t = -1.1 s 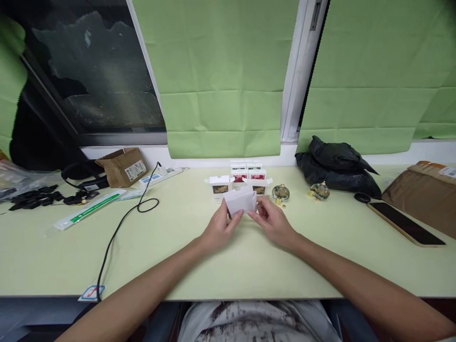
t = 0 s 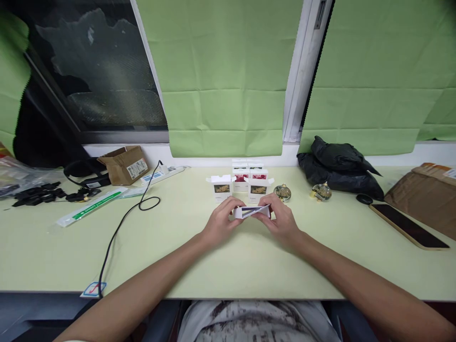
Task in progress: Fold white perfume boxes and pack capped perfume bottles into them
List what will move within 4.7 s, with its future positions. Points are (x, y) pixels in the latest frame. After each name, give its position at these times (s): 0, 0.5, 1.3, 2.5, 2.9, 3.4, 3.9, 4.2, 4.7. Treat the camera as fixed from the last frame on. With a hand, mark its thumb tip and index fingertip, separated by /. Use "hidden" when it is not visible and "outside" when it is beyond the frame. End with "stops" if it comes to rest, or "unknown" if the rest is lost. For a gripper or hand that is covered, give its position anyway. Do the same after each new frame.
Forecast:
white folded cardboard insert: (251, 212) (249, 212) (247, 218) (281, 174) (280, 175) (263, 198) (259, 198) (257, 206) (254, 211)
white perfume box with gold picture: (258, 191) (258, 191) (258, 191) (258, 191) (258, 194) (249, 207) (250, 208) (248, 213) (251, 219)
left hand: (244, 216)/(246, 210) (241, 216)/(244, 206) (246, 222)/(237, 217) (255, 200)/(243, 183) (253, 197)/(250, 190) (232, 205)/(237, 194) (234, 205)/(240, 194) (235, 209)/(241, 196) (236, 214)/(247, 200)
right hand: (255, 214)/(260, 207) (251, 222)/(261, 209) (250, 233)/(260, 211) (291, 176)/(304, 175) (293, 179)/(299, 173) (279, 198)/(277, 193) (276, 197)/(270, 192) (271, 206)/(263, 201) (266, 208)/(257, 206)

